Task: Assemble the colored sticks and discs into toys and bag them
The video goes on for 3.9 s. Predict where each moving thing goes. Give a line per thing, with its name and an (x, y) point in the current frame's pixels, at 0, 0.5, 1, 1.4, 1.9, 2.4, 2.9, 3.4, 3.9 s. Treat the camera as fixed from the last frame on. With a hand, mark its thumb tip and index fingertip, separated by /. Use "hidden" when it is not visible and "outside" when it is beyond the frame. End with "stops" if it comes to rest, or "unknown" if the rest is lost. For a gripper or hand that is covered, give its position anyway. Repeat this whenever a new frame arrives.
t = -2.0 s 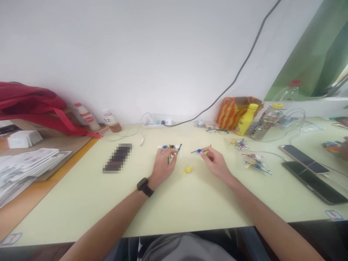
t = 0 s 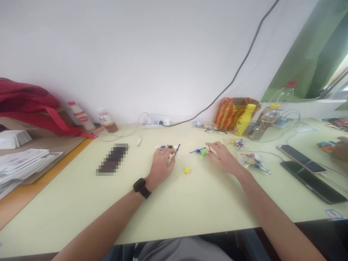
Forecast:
yellow stick-and-disc toy: (187, 170) (187, 170) (187, 170) (192, 168) (202, 157) hidden hidden hidden hidden
black stick: (177, 149) (177, 149) (177, 149) (177, 149) (177, 149) (176, 156) (176, 159) (174, 150) (160, 153)
left hand: (173, 157)/(176, 154) (178, 159)/(180, 161) (173, 157)/(178, 155) (171, 156)/(176, 150) (176, 161)/(178, 162) (176, 163)/(179, 159) (172, 160)/(181, 158) (172, 154)/(175, 155) (162, 151)/(167, 150)
right hand: (209, 152)/(205, 146) (200, 155)/(196, 150) (195, 162)/(190, 158) (192, 171)/(188, 172) (199, 160)/(196, 157) (193, 168)/(190, 165) (193, 168)/(190, 166) (194, 168)/(191, 167) (195, 167)/(193, 168)

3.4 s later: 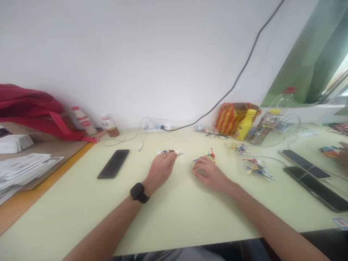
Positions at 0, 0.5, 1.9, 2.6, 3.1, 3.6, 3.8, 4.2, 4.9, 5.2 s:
black stick: (177, 155) (163, 158) (182, 169) (135, 149) (168, 152) (184, 162) (187, 171) stops
black disc: (172, 152) (172, 152) (190, 171) (189, 172) (189, 172) (189, 172) (189, 172) (189, 172) (188, 175) (188, 175)
left hand: (175, 159)/(177, 160) (164, 155)/(169, 155) (178, 169)/(182, 170) (133, 152)/(134, 147) (166, 155)/(170, 147) (178, 163)/(183, 164) (185, 172)/(188, 172) (184, 173)/(186, 176) (182, 179)/(188, 177) (186, 182)/(190, 175)
right hand: (196, 174)/(193, 172) (198, 172)/(196, 173) (199, 171)/(195, 166) (200, 170)/(196, 168) (195, 175)/(190, 168) (194, 167)/(192, 163) (191, 171)/(193, 172) (197, 173)/(196, 170) (195, 174)/(195, 173) (194, 173)/(192, 170)

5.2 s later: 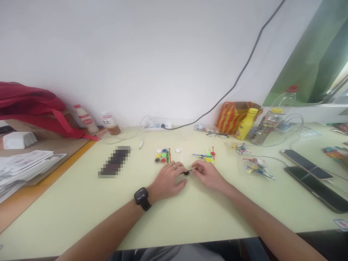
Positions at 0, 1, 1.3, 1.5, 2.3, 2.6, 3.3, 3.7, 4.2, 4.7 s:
white stick: (182, 155) (182, 155) (182, 155) (183, 155) (185, 135) (182, 141) (181, 143) (177, 145) (180, 143) (195, 156)
white disc: (178, 150) (178, 150) (178, 150) (178, 150) (178, 150) (178, 150) (178, 150) (175, 153) (174, 160) (174, 159)
left hand: (185, 180)/(189, 173) (165, 156)/(169, 155) (164, 157)/(168, 155) (165, 157)/(168, 155) (164, 157)/(168, 154) (165, 157)/(168, 154) (165, 157)/(168, 155) (166, 157)/(169, 154) (173, 161)/(175, 161) (172, 158)/(173, 158)
right hand: (193, 171)/(191, 169) (200, 154)/(200, 159) (185, 154)/(182, 156) (186, 154)/(185, 158) (187, 138)/(186, 138) (180, 145)/(181, 145) (180, 146)/(180, 146) (178, 148)/(176, 150) (179, 146)/(177, 148) (197, 153)/(192, 156)

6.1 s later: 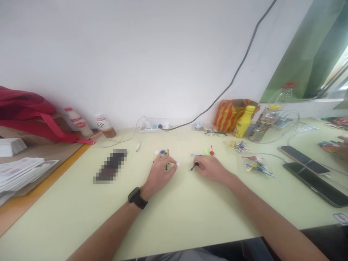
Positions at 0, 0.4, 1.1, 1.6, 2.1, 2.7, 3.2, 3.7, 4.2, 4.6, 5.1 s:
black stick: (195, 166) (198, 162) (205, 154) (205, 154) hidden hidden (204, 157) (204, 159) hidden hidden hidden
black disc: (196, 165) hidden hidden hidden hidden hidden (203, 156) (203, 158) hidden hidden hidden
white stick: hidden (196, 153) (186, 172) stops
white disc: (177, 165) (187, 175) (187, 175) (187, 175) (187, 172) stops
left hand: (176, 165)/(177, 166) (184, 173)/(188, 169) (181, 173)/(183, 175) (181, 174)/(185, 174) (182, 176)/(189, 173) (182, 174)/(185, 163) (177, 165)/(179, 160) (172, 163)/(176, 158) (160, 154)/(160, 147) (167, 162)/(168, 151) (168, 164)/(170, 156)
right hand: (198, 167)/(196, 168) (199, 156)/(194, 157) (190, 173)/(190, 171) (189, 173)/(191, 171) (190, 169)/(192, 167) (193, 162)/(194, 167) (202, 147)/(206, 159) (201, 152)/(205, 159) (201, 163)/(206, 168) (200, 159)/(204, 164) (201, 158)/(204, 163)

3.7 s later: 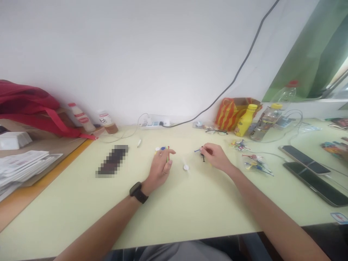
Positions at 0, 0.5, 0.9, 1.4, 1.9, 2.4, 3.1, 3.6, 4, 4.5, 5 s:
yellow stick-and-disc toy: (210, 156) (210, 156) (210, 156) (210, 156) (210, 156) (206, 162) (201, 165) (198, 168) (198, 170) (201, 169) (202, 169)
black stick: (203, 157) hidden hidden hidden (203, 154) (201, 159) (196, 165) (192, 170) (189, 173) (192, 173) (194, 179)
black disc: (202, 155) hidden hidden hidden (203, 153) (199, 157) (193, 162) (191, 170) (189, 174) (192, 174) (192, 177)
white stick: (186, 167) (186, 167) (186, 167) (186, 167) (186, 167) (186, 167) (186, 167) (184, 172) (182, 173) (182, 174) (183, 171)
white disc: (186, 167) (186, 167) (186, 167) (186, 167) (186, 167) (186, 167) (186, 167) (185, 172) (185, 174) (185, 175) hidden
blue stick-and-disc toy: (202, 149) (202, 149) (202, 149) (202, 149) (202, 149) (200, 151) (188, 159) (186, 164) (183, 169) (182, 169) (179, 170)
green stick-and-disc toy: hidden hidden hidden hidden (207, 153) (205, 155) (197, 162) (196, 167) (193, 171) stops
left hand: (172, 159)/(176, 154) (161, 150)/(161, 144) (168, 158)/(168, 148) (168, 160)/(170, 153) (170, 158)/(172, 152) (169, 155)/(175, 152) (182, 173)/(185, 158) (184, 175)/(187, 159) (186, 175)/(192, 166) (187, 177)/(190, 166) (186, 176)/(188, 167)
right hand: (201, 149)/(204, 156) (200, 160)/(206, 165) (200, 156)/(204, 161) (200, 155)/(203, 160) (207, 148)/(206, 145) (200, 156)/(197, 151) (189, 167)/(184, 157) (195, 178)/(187, 155) (195, 179)/(189, 169) (201, 172)/(198, 170) (194, 183)/(192, 168)

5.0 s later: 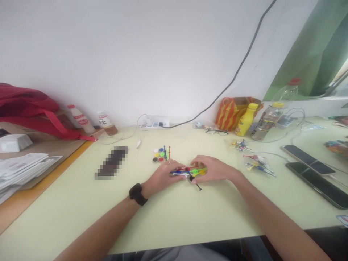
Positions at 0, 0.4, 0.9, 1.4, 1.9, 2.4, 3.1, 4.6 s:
black stick: (194, 181) (194, 175) stops
clear plastic bag: hidden hidden hidden hidden hidden hidden (192, 141) (183, 145)
left hand: (186, 177)/(188, 168) (186, 178)/(189, 171) (186, 178)/(189, 170) (186, 177)/(190, 174) (186, 178)/(190, 175) (189, 184)/(194, 169) (176, 162)/(180, 157) (173, 133)/(173, 136)
right hand: (194, 185)/(192, 169) (200, 176)/(195, 169) (204, 177)/(200, 172) (202, 180)/(198, 174) (208, 176)/(210, 174) (207, 164)/(209, 163) (190, 146)/(186, 141) (195, 141)/(198, 144)

